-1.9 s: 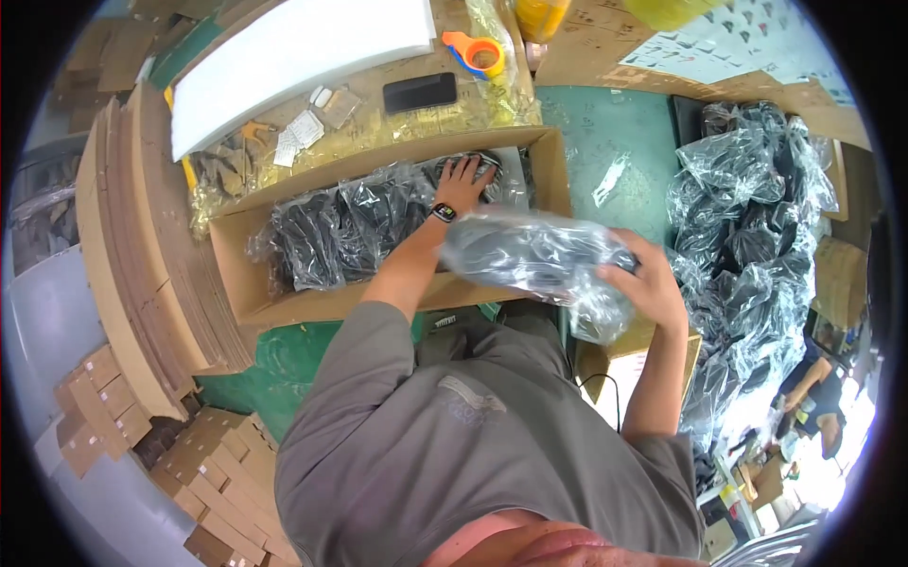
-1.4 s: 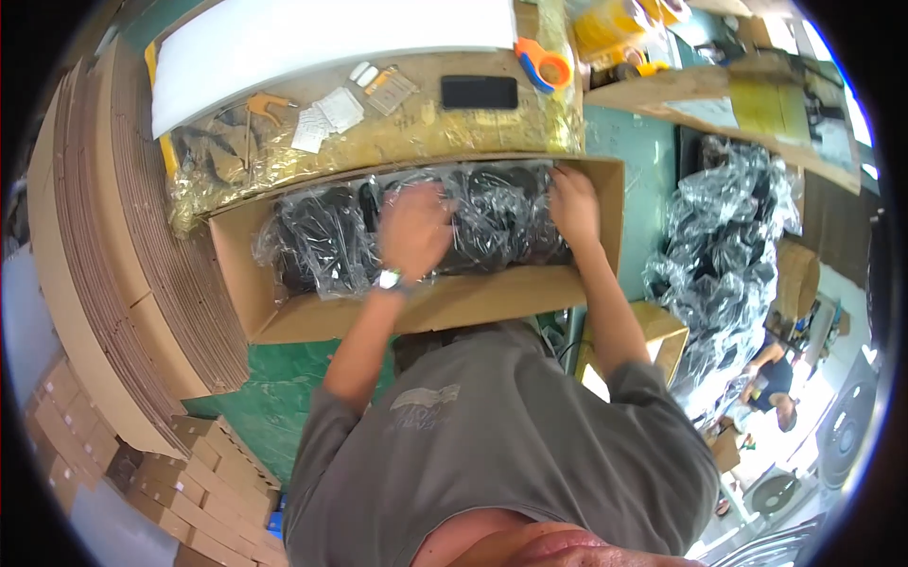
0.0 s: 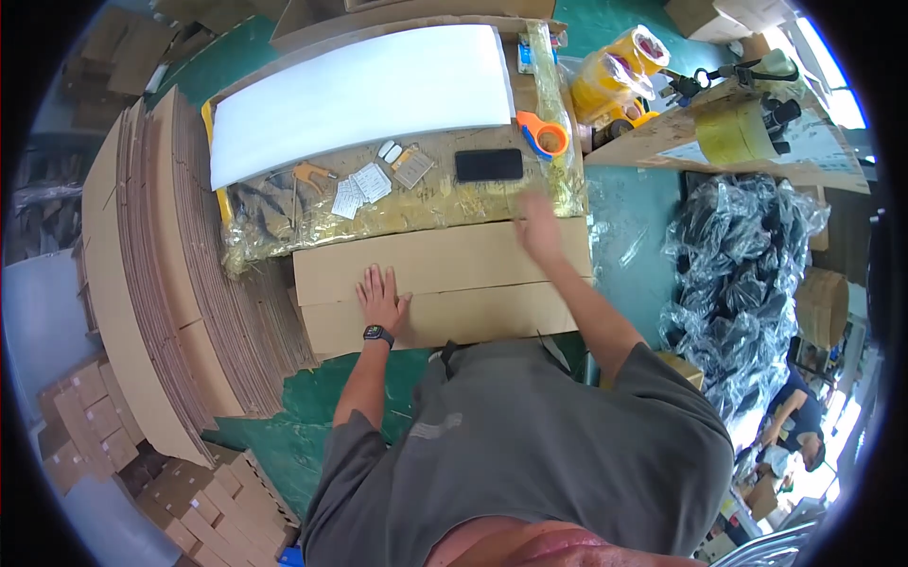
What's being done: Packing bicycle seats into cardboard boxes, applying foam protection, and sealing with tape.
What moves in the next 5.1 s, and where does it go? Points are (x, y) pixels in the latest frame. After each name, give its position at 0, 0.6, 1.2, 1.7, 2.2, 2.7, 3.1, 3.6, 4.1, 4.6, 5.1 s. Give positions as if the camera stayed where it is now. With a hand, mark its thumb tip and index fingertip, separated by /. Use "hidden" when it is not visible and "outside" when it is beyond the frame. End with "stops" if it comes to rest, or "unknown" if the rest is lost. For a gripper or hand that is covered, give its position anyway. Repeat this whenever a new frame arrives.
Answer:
long cardboard box: (443, 288) (437, 300) (421, 316) (435, 315) (415, 322) (350, 358) (329, 345) (421, 308) (421, 323) (424, 324) (417, 322)
orange and blue tape dispenser: (542, 135) (494, 235) (443, 298) (497, 363) (547, 389) (362, 358) (310, 336) (324, 325) (547, 349) (567, 313) (546, 150)
left hand: (408, 293)/(390, 267) (415, 308)/(415, 247) (419, 323)/(405, 270) (412, 327)/(396, 281) (369, 313)/(338, 305) (331, 353)/(335, 331) (259, 330)/(260, 319) (299, 290)/(299, 297) (499, 316)/(470, 296) (498, 317)/(469, 299) (407, 225)/(403, 231)
right hand: (518, 222)/(522, 198) (489, 235)/(502, 217) (440, 310)/(453, 293) (490, 354)/(520, 341) (547, 385)/(553, 361) (379, 387)/(356, 364) (323, 350)/(304, 335) (343, 337)/(336, 320) (562, 365)/(554, 349) (567, 320)/(571, 300) (551, 200)/(546, 174)

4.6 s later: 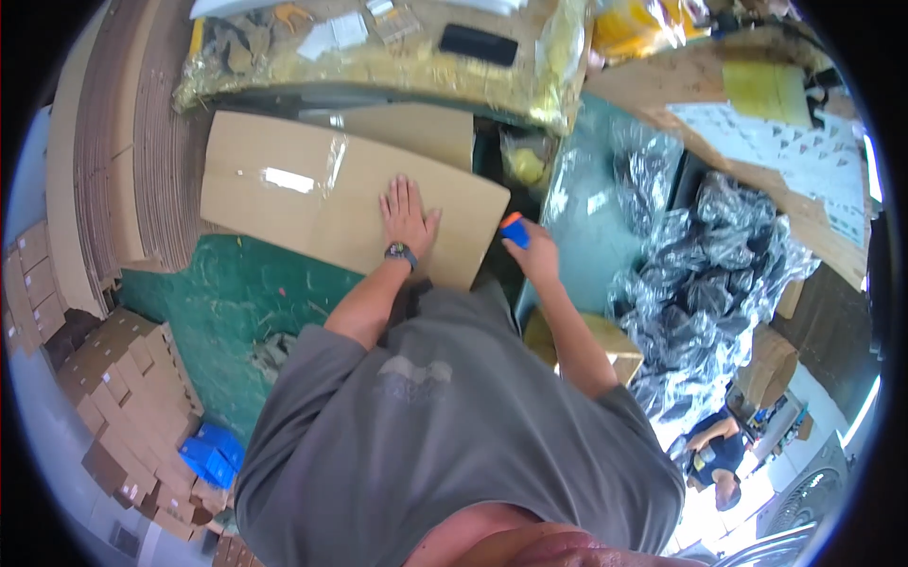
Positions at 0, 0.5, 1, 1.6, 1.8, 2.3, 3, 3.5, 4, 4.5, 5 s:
orange and blue tape dispenser: (515, 231) (550, 49) (560, 54) stops
white label sticker: hidden (314, 43) (332, 29) (384, 104) (454, 231) (489, 268) (516, 265) (448, 220) (421, 197) (409, 214) (486, 239)
yellow label backing paper: hidden hidden hidden hidden hidden hidden (511, 258) (447, 218) (420, 196) (508, 149) hidden
left hand: (436, 210)/(410, 179) (368, 77)/(363, 84) (341, 37)/(322, 27) (384, 96)/(381, 93) (451, 221)/(444, 210) (487, 258)/(480, 245) (497, 277)/(500, 266) (429, 237)/(429, 235) (411, 216)/(411, 209) (402, 226)/(400, 223) (464, 241)/(481, 237)
right hand: (512, 239)/(524, 219) (537, 98)/(542, 69) (453, 305)/(465, 291) (462, 233)/(466, 216) (488, 243)/(480, 230) (505, 283)/(503, 283) (499, 288)/(506, 293) (504, 216)/(504, 217) (436, 215)/(432, 198) (512, 156)/(510, 159) (497, 220)/(485, 223)

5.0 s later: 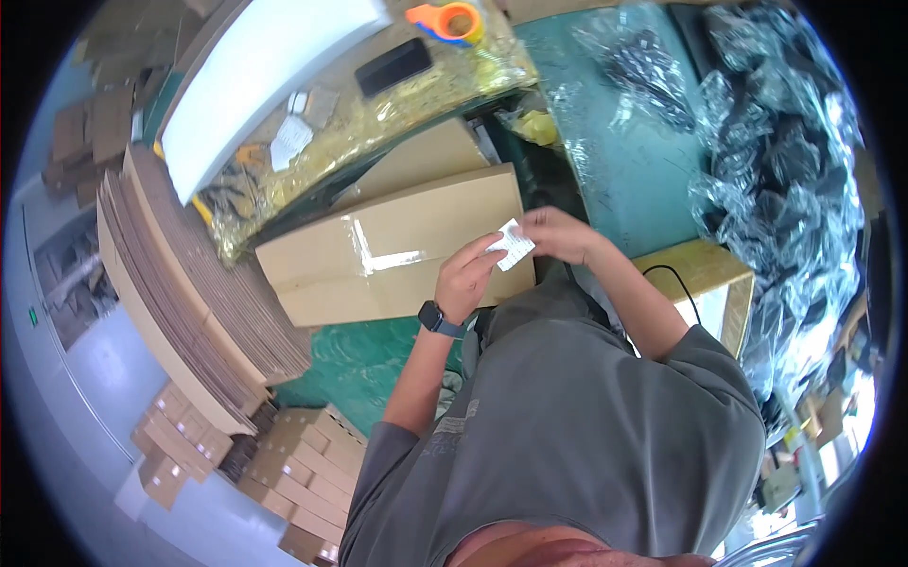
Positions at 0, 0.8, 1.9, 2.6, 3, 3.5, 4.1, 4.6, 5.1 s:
long cardboard box: (394, 252) (396, 252) (341, 452) (253, 504) (255, 504) (258, 503) (269, 509) hidden hidden
long cardboard box: (149, 326) (149, 326) (149, 326) (149, 326) (149, 326) (149, 326) (149, 326) (149, 326) (201, 348)
left hand: (489, 260)/(500, 250) (312, 266)/(286, 275) (340, 447)/(352, 444) (247, 519)/(244, 523) (244, 507)/(248, 509) (267, 515)/(275, 512) (266, 507)/(273, 504) (264, 474)/(259, 481) (255, 429)/(253, 426)
right hand: (517, 216)/(512, 223) (508, 194)/(519, 192) (256, 437)/(265, 431) (238, 466)/(240, 466) (237, 490)/(234, 481) (231, 482)/(235, 483) (240, 486)/(246, 487) (303, 485)/(311, 484) (348, 479)/(360, 480)

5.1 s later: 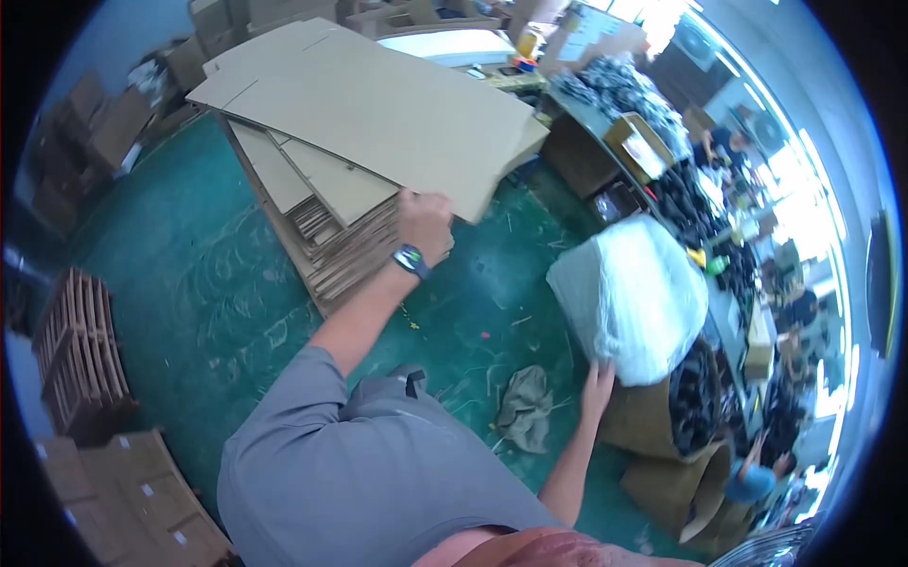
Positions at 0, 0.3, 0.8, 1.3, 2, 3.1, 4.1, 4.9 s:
long cardboard box: (369, 111) (388, 126) (533, 64) (511, 139) (527, 114) (546, 100) (547, 108) (545, 112)
orange and blue tape dispenser: (524, 62) (524, 62) (524, 62) (524, 62) (524, 62) (524, 62) (523, 60) (548, 90)
left hand: (443, 210)/(442, 203) (580, 230)/(594, 213) (559, 102)/(544, 97) (555, 126)/(542, 143) (510, 123)/(493, 130) (544, 136)/(528, 134) (545, 113)/(520, 99) (544, 116)/(521, 99)
right hand: (594, 361)/(607, 353) (485, 180)/(472, 146) (642, 31)/(635, 24) (561, 73)/(553, 69) (559, 72)/(557, 65) (533, 63)/(529, 52) (523, 63)/(522, 60) (549, 95)/(544, 92)

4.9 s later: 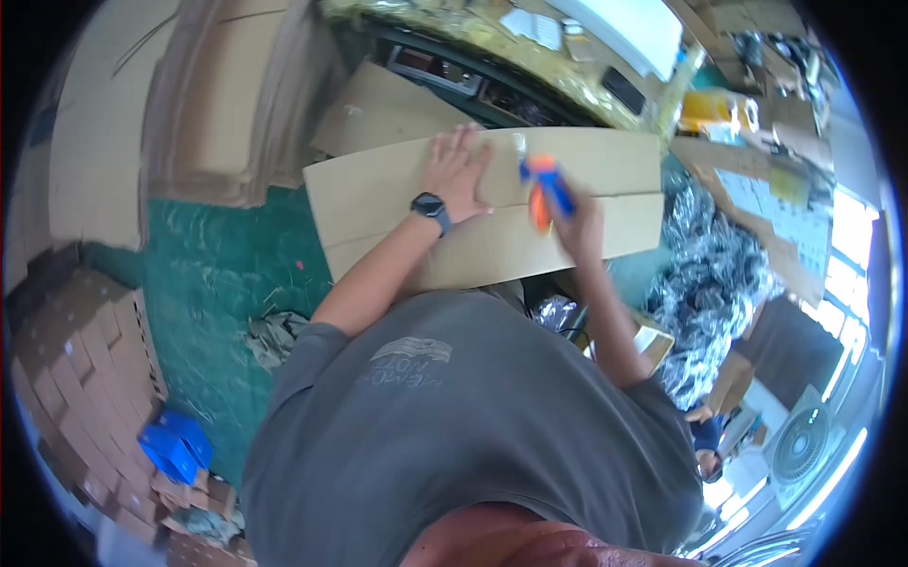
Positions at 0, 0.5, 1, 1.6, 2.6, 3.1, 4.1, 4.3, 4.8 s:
long cardboard box: (490, 206) (518, 215) (504, 241) (498, 208) (566, 207) (584, 232) (557, 146) stops
orange and blue tape dispenser: (545, 190) (562, 302) (495, 282) (574, 216) (669, 113) (679, 104) stops
black bicycle seat: hidden hidden hidden hidden hidden hidden (537, 422) (525, 406) (547, 429)
left hand: (488, 207)/(492, 141) (492, 223)/(478, 168) (333, 344)/(318, 299) (319, 217)/(313, 237) (479, 194)/(443, 181) (286, 154)/(288, 143) (551, 378)/(564, 364) (546, 407)/(563, 386) (554, 417)/(558, 407)
right hand: (547, 196)/(559, 182) (561, 305)/(566, 282) (522, 296)/(499, 281) (592, 234)/(573, 212) (671, 131)/(677, 114) (731, 285)/(711, 269) (530, 428)/(514, 434) (529, 417)/(512, 416) (546, 435)/(542, 436)

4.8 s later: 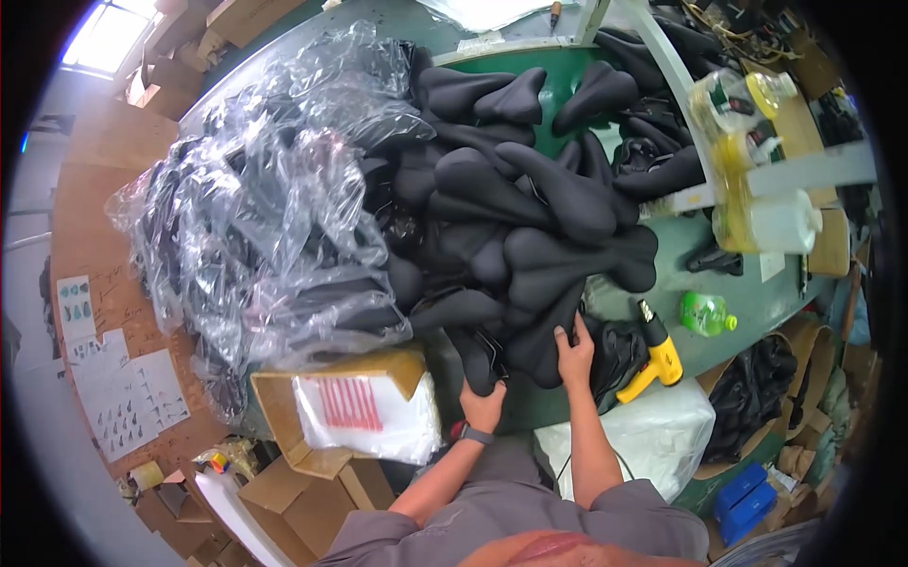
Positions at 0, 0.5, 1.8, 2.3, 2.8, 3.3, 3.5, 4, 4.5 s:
black bicycle seat: (475, 354) (499, 297) (493, 208) hidden hidden hidden hidden hidden hidden
black bicycle seat: (543, 340) (566, 236) (584, 96) hidden hidden hidden hidden hidden hidden
black bicycle seat: (714, 258) (714, 258) (714, 258) (689, 255) (651, 252) (488, 132) hidden hidden hidden
bicycle seat in plastic bag: hidden hidden hidden hidden hidden (305, 313) (305, 313) (301, 331) (248, 502)
bicycle seat in plastic bag: hidden hidden hidden hidden hidden (352, 184) (352, 184) (352, 184) (308, 165)
left hand: (501, 381)/(486, 370) (529, 301)/(525, 294) (511, 228)/(506, 217) (558, 223)/(529, 173) (515, 253)/(457, 213) (507, 315)/(487, 267) (366, 429)/(355, 408) (277, 399)/(272, 364) (266, 515)/(249, 526)
right hand: (559, 330)/(574, 311) (579, 218)/(588, 206) (621, 114)/(637, 100) (695, 248)/(730, 263) (645, 280)/(629, 275) (494, 206)/(509, 181) (323, 312)/(326, 266) (310, 433)/(296, 402) (340, 191)/(359, 152)

